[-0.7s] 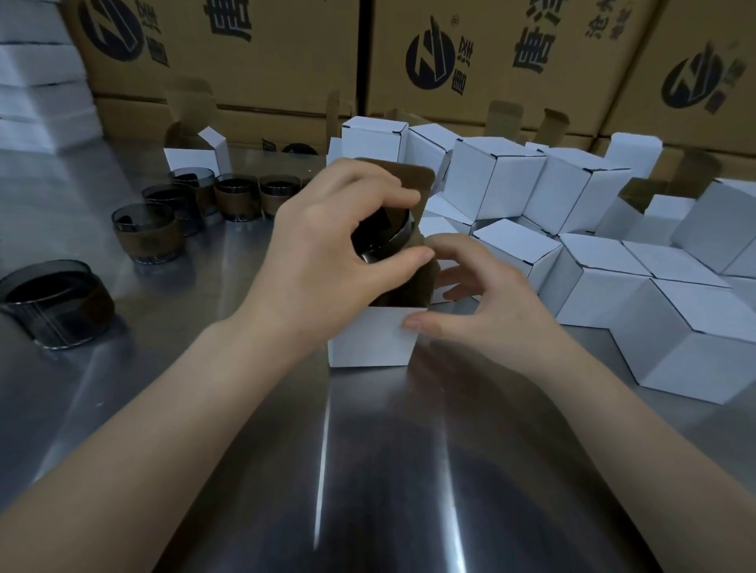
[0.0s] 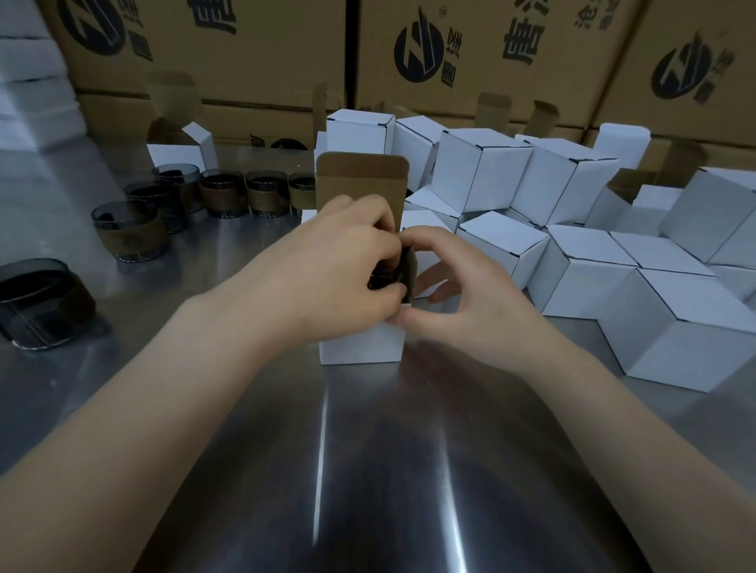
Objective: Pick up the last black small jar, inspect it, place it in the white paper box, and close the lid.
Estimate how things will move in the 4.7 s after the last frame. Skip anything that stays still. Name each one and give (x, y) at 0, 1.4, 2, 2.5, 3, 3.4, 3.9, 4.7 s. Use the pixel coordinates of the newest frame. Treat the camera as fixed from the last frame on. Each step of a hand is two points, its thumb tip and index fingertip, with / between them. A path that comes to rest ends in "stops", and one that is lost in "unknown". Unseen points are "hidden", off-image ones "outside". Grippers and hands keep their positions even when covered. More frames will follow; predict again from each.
small black glass jar: (385, 272) (359, 287) (359, 287) hidden hidden hidden hidden hidden
white paper box with tuck lid: (364, 336) (359, 318) stops
left hand: (406, 281)/(384, 281) (337, 259)/(338, 196) (347, 273)/(354, 248) (366, 315)/(369, 274) (364, 280)/(372, 259) (357, 293)/(372, 263) (351, 282)/(374, 271) (352, 285)/(366, 284)
right hand: (384, 307)/(386, 240) (385, 311)/(372, 245) (391, 288)/(404, 266) (381, 314)/(377, 271) (386, 287)/(381, 259) (386, 291)/(378, 264) (388, 294)/(379, 270) (385, 287)/(375, 283)

